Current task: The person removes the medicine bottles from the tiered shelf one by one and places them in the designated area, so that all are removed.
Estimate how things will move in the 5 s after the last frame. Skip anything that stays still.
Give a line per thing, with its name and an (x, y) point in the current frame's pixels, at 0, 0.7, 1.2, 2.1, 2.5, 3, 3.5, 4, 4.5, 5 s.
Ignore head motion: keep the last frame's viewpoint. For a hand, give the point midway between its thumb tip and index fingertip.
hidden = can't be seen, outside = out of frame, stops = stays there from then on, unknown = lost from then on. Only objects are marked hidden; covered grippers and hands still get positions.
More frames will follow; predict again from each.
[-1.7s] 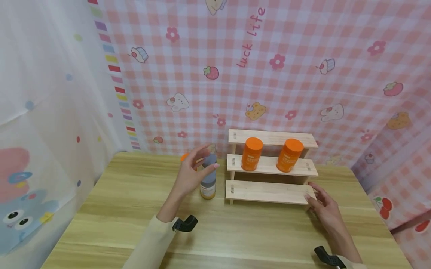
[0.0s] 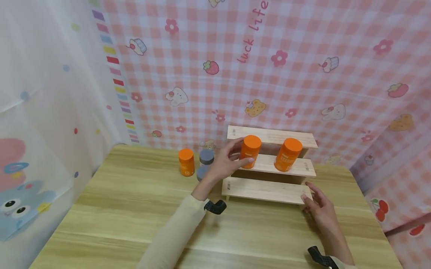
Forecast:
orange medicine bottle: (250, 152) (250, 152) (248, 152) (231, 159) (220, 163) (209, 166) (198, 167) (185, 165) (183, 171) (184, 178)
left hand: (247, 147) (250, 146) (249, 147) (232, 154) (222, 158) (211, 161) (200, 162) (187, 160) (186, 167) (187, 173)

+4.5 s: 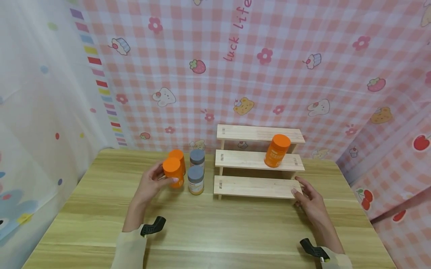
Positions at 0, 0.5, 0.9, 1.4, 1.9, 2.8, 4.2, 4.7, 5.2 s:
left hand: (176, 168) (178, 174) (178, 176) (176, 171) (170, 161) (184, 156) (233, 154) (247, 152) (261, 149)

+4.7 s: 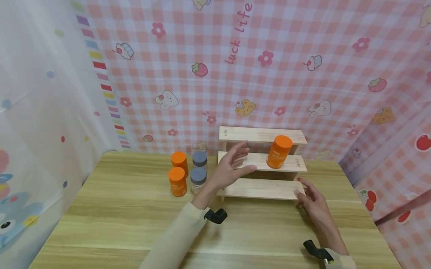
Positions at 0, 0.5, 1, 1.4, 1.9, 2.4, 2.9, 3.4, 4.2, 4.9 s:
orange medicine bottle: (279, 152) (279, 152) (278, 151) (278, 152) (278, 154) (270, 156) (257, 159) (243, 160) (213, 154) (185, 149)
left hand: (249, 153) (263, 150) (275, 148) (278, 147) (277, 148) (270, 151) (257, 154) (242, 155) (213, 148) (186, 144)

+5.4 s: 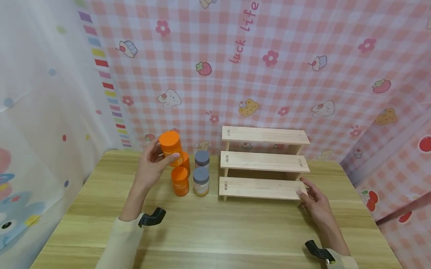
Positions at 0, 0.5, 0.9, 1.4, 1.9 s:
orange medicine bottle: (172, 149) (161, 152) (157, 154) (160, 162) (162, 167)
left hand: (175, 144) (164, 146) (161, 149) (162, 156) (164, 160)

